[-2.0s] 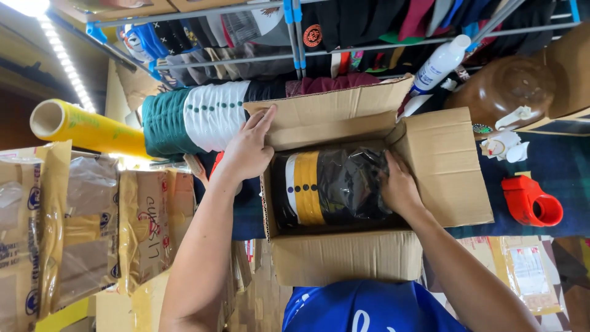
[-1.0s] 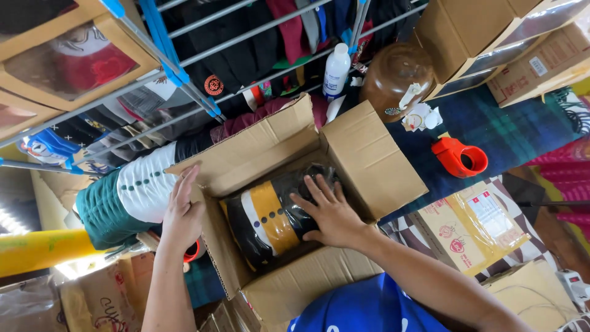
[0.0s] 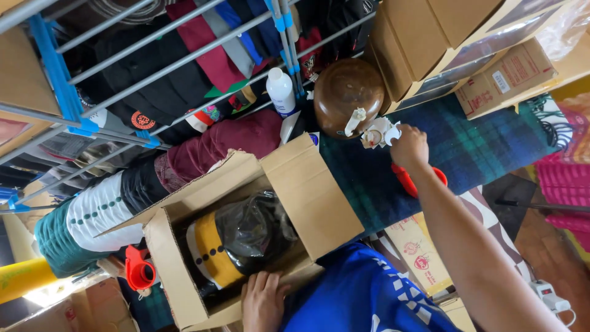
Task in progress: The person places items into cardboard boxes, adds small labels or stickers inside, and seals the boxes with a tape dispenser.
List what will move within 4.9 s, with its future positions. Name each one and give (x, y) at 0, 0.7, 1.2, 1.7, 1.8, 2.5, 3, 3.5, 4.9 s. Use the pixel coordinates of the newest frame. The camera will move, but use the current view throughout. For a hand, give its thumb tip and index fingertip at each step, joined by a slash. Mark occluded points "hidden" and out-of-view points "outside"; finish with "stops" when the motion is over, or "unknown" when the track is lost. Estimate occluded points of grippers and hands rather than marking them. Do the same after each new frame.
bunch of round stickers on white backing: (380, 134) (373, 137) (384, 138) (383, 144) (392, 141) (376, 145) (364, 152) (362, 152) (334, 151)
left hand: (289, 284)/(279, 275) (276, 286)/(267, 284) (321, 223)/(316, 215) (370, 149)/(365, 143) (363, 152)/(361, 145) (376, 140)/(370, 143) (369, 147)/(360, 141) (371, 148)/(360, 142) (345, 142)/(334, 137)
right hand: (391, 139)/(397, 126) (377, 133)/(382, 131) (387, 133)/(386, 128) (387, 136)/(388, 134) (393, 132)/(394, 132) (389, 138)/(388, 127) (402, 137)/(398, 124) (390, 138)/(393, 128) (384, 146)/(380, 142)

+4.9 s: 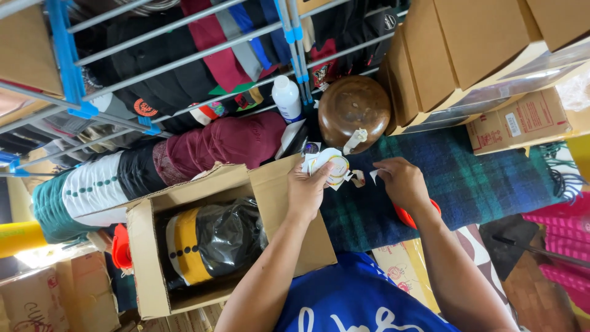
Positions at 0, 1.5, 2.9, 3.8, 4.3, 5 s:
bunch of round stickers on white backing: (327, 168) (301, 184) (218, 238) (227, 232) (230, 236) (236, 239)
scraps of sticker backing paper: (365, 177) (357, 182) (352, 186) stops
left hand: (337, 163)/(328, 155) (312, 178)/(302, 171) (219, 231)/(216, 224) (222, 237)/(224, 225) (238, 246)/(233, 224) (240, 249)/(243, 233)
right hand: (380, 170)/(376, 165) (357, 174)/(358, 170) (237, 242)/(243, 239) (250, 218)/(254, 215) (234, 231)/(236, 225) (234, 232)/(240, 225)

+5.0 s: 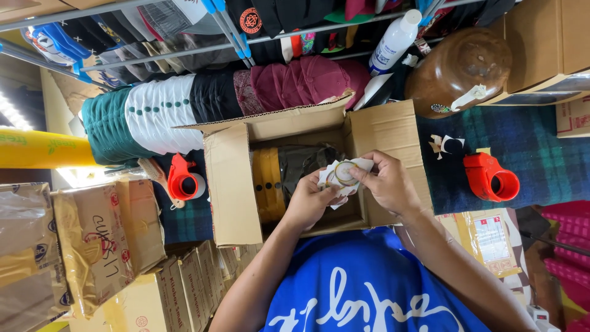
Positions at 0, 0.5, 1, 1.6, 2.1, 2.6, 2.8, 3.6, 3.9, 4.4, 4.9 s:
cardboard box with FRAGILE label: (304, 173) (304, 173) (304, 173) (304, 173) (304, 173) (304, 173) (304, 173) (300, 178) (306, 180) (312, 173) (294, 181)
bunch of round stickers on white backing: (343, 176) (343, 175) (344, 180) (339, 187) (337, 188) (343, 196) (336, 202) (347, 206) hidden hidden hidden
left hand: (346, 187)/(346, 172) (340, 182)/(338, 178) (344, 194)/(340, 187) (324, 195)/(331, 173) (327, 198)/(326, 171) (328, 204)/(325, 187) (304, 197)/(307, 182) (242, 184)/(219, 166) (272, 192)/(233, 165) (287, 149)/(248, 117) (277, 172)/(253, 144)
right hand: (349, 167)/(352, 162) (351, 168)/(357, 162) (348, 176)/(355, 167) (344, 182)/(347, 175) (339, 184)/(344, 178) (338, 200)/(337, 180) (346, 204)/(337, 200) (411, 168)/(442, 143) (387, 196)/(387, 175) (387, 199)/(382, 150) (346, 215)/(338, 188)

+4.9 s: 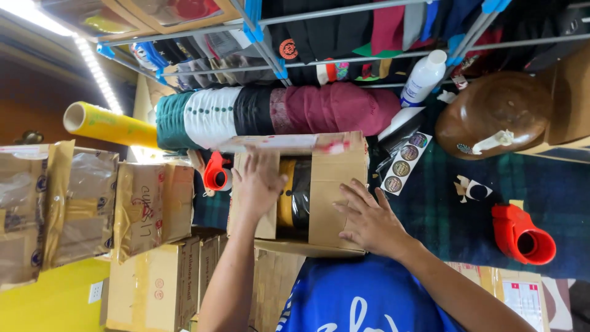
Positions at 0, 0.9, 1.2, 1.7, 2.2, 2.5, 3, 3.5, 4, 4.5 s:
cardboard box with FRAGILE label: (300, 194) (299, 210) (299, 208) (300, 191) (297, 195) (305, 202) (304, 207) (305, 207) (339, 208) (339, 211)
left hand: (286, 182)/(270, 154) (237, 260)/(241, 264) (218, 262)/(209, 262) (254, 186)/(216, 184) (258, 187)/(231, 178) (251, 186)/(243, 191) (250, 187)/(242, 195) (251, 192)/(247, 172) (295, 196)/(265, 172) (300, 198)/(270, 180)
right hand: (338, 235)/(337, 208) (367, 168)/(358, 161) (355, 173)/(362, 162) (355, 176)/(360, 164) (339, 199)/(352, 172) (358, 201)/(369, 189) (365, 208)/(368, 215) (370, 210)/(378, 218) (404, 216)/(419, 209) (408, 223)/(413, 219)

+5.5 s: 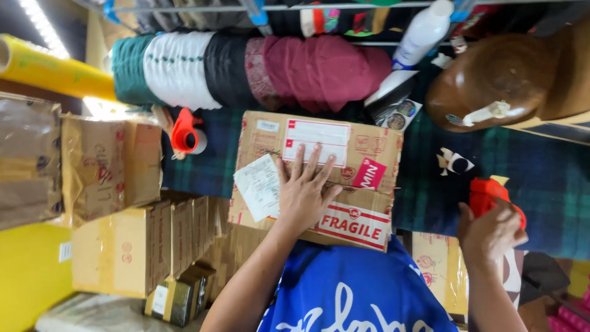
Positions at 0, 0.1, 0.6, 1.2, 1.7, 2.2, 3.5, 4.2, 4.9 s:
cardboard box with FRAGILE label: (316, 180) (315, 181) (326, 178) (325, 175) (329, 169) stops
red tape dispenser with brown tape: (493, 201) (488, 199) (430, 171) (342, 186) (291, 169) (282, 170) (291, 172) (263, 167) (291, 175)
left hand: (341, 188)/(335, 156) (340, 188)/(333, 156) (336, 187)/(327, 154) (283, 182)/(267, 156) (253, 168)/(262, 155) (232, 160)/(246, 167) (248, 168)/(251, 171) (250, 185)/(239, 151) (256, 181)/(240, 159)
right hand: (462, 207)/(501, 207) (469, 206)/(505, 216) (443, 198)/(435, 172) (356, 201)/(345, 180) (304, 176)/(300, 173) (294, 180)/(289, 173) (296, 181)/(308, 182) (270, 174)/(280, 177) (299, 175)/(308, 179)

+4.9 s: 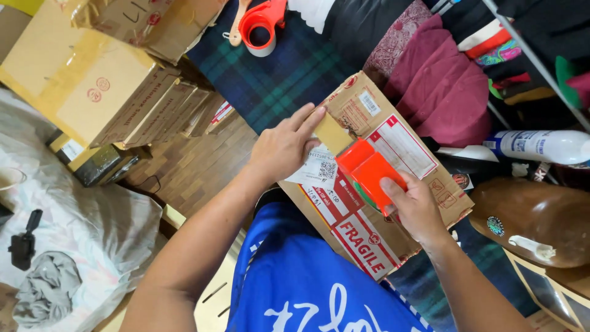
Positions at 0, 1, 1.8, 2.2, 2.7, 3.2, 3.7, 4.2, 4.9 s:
cardboard box with FRAGILE label: (376, 175) (369, 186) (369, 188) (381, 184) stops
red tape dispenser with brown tape: (371, 175) (376, 183) (404, 217) (407, 218) (406, 215) (411, 226) (451, 287) (449, 282) (446, 281)
left hand: (316, 143)/(320, 111) (417, 163)/(416, 167) (417, 153)/(430, 162) (368, 174)/(379, 132) (351, 228)/(361, 168) (365, 226)/(375, 177) (366, 224)/(379, 179) (394, 285)/(425, 225) (387, 273)/(435, 253)
right hand: (378, 181)/(376, 188) (375, 186)/(389, 203) (408, 217)/(427, 240) (410, 218)/(422, 236) (408, 216)/(414, 232) (412, 229)/(419, 251) (463, 300)/(460, 309) (457, 292)/(451, 297) (447, 289)/(451, 305)

